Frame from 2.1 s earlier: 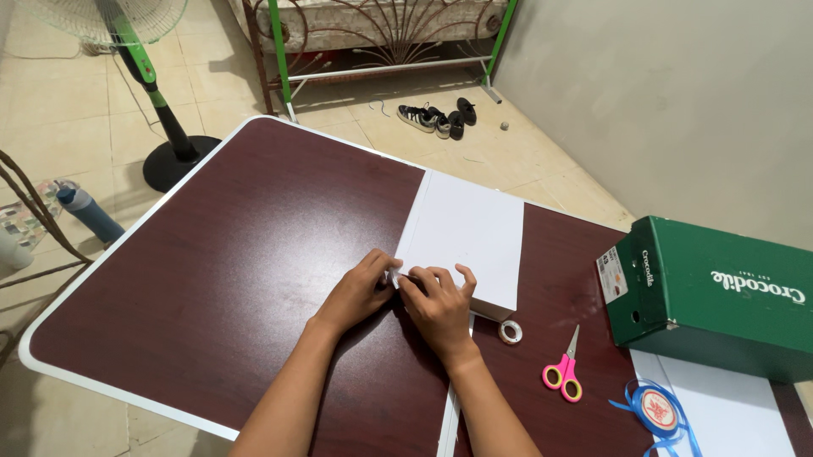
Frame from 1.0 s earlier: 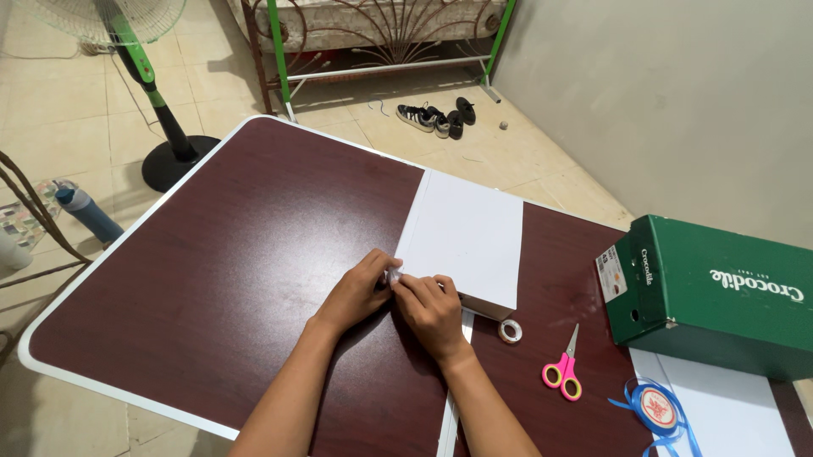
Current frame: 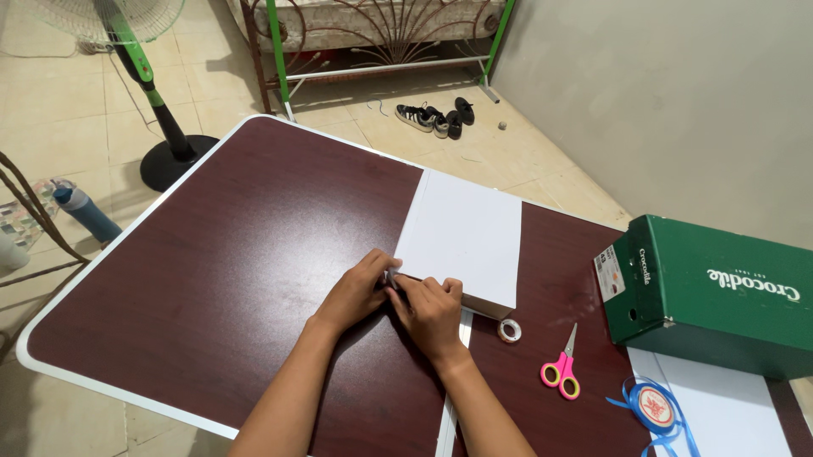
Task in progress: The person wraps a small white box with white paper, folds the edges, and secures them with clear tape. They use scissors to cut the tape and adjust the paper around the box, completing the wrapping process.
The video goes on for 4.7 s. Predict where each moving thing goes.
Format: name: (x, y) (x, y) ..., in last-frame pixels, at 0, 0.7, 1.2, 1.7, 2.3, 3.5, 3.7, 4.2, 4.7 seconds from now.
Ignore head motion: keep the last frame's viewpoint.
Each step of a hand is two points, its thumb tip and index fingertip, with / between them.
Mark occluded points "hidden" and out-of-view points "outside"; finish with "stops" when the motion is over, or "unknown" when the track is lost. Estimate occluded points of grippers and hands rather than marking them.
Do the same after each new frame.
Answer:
right hand: (390, 291)/(398, 281) (400, 285)/(404, 276) (395, 289)/(404, 282) (397, 291)/(404, 283) (398, 289)/(404, 283) (401, 283)/(414, 271) (399, 282)/(413, 274) (408, 285)/(409, 276) (407, 290)/(414, 273)

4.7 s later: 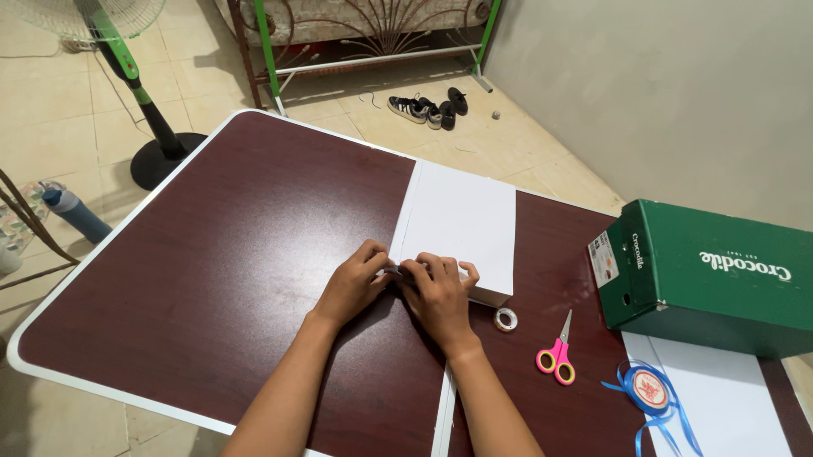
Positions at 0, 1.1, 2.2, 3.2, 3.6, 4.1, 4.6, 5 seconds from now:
small roll of clear tape: (506, 319) hidden (478, 330) (477, 328) (474, 326) (469, 323) (477, 329) (475, 331)
left hand: (393, 275)/(388, 266) (401, 273)/(394, 265) (471, 334)/(475, 320) (468, 332)/(473, 321) (464, 330)/(470, 320) (461, 327)/(464, 311) (471, 335)/(474, 325) (467, 335)/(470, 326)
right hand: (399, 284)/(405, 266) (503, 296)/(524, 277) (471, 342)/(487, 321) (477, 333)/(487, 325) (473, 334)/(486, 327) (477, 334)/(492, 324) (479, 334)/(492, 333) (478, 335)/(491, 334)

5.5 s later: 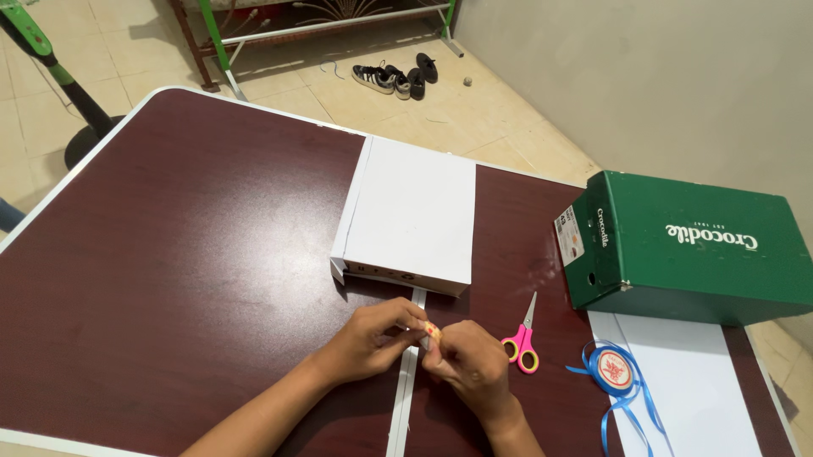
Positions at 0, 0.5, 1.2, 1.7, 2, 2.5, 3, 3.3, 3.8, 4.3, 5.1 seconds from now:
small roll of clear tape: (431, 333) (431, 332) (430, 333) (426, 321) (433, 311) (423, 312) (417, 316) (413, 322) (412, 318) stops
left hand: (420, 337)/(420, 330) (419, 336)/(421, 327) (418, 336)/(420, 331) (414, 320)/(416, 312) (415, 320)/(423, 298) (415, 312)/(420, 303) (408, 307)/(410, 307) (407, 306)/(407, 306) (421, 328)/(411, 306) (414, 323)/(404, 310) (423, 335)/(405, 305)
right hand: (427, 338)/(444, 347) (429, 337)/(443, 342) (431, 335)/(445, 340) (419, 338)/(439, 324) (433, 323)/(440, 305) (423, 326)/(428, 310) (416, 332)/(425, 316) (406, 337)/(418, 328) (413, 335)/(419, 324) (434, 328)/(445, 324) (514, 356)/(535, 365)

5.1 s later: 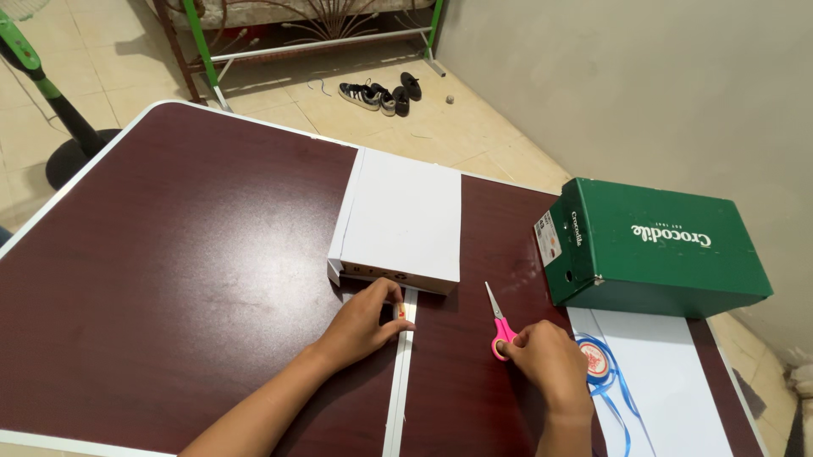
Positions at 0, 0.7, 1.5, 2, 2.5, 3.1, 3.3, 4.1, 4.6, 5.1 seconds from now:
small roll of clear tape: (400, 312) (399, 313) (400, 329) (401, 330) (409, 330) (426, 338) stops
pink-handled scissors: (502, 326) (478, 331) (436, 348) (437, 349) (483, 333) (482, 332) (467, 335) stops
left hand: (415, 329)/(398, 301) (413, 330)/(397, 302) (410, 354)/(410, 321) (408, 355)/(411, 317) (423, 346)/(410, 295) (433, 367)/(428, 308) (433, 364)/(435, 298) (427, 352)/(427, 289) (303, 280)/(299, 218) (334, 287)/(332, 228)
right hand: (499, 348)/(519, 355) (498, 350)/(499, 341) (457, 373)/(465, 360) (461, 368)/(465, 364) (499, 353)/(513, 345) (497, 352)/(505, 345) (489, 323)/(489, 311) (442, 315)/(441, 312) (443, 296)/(443, 296) (443, 293)/(441, 294)

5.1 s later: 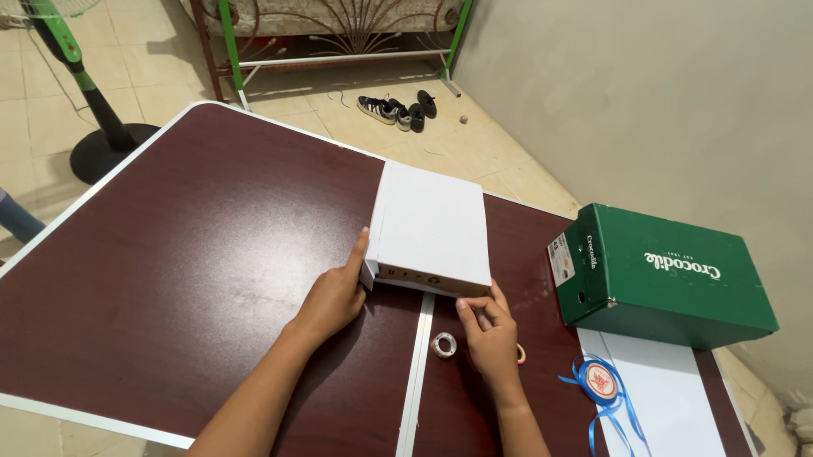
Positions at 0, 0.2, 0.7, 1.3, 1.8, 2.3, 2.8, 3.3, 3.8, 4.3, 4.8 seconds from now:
small box wrapped in white paper: (431, 227) (436, 225) (450, 228) (455, 233) (456, 232) (450, 232) stops
left hand: (354, 291)/(356, 234) (377, 284)/(376, 222) (388, 287)/(393, 240) (395, 285)/(389, 275) (397, 286)/(401, 275) (389, 279)/(403, 266) (389, 279)/(406, 264) (390, 279)/(396, 250) (387, 281)/(392, 259) (391, 272)/(399, 269) (398, 276)/(410, 260)
right hand: (461, 303)/(458, 304) (476, 300)/(473, 300) (498, 299)/(493, 295) (506, 304)/(500, 300) (506, 303)/(501, 299) (499, 302)/(494, 298) (500, 301)/(494, 299) (500, 302)/(493, 300) (499, 299)/(492, 300) (501, 300)/(497, 298) (506, 299)/(499, 297)

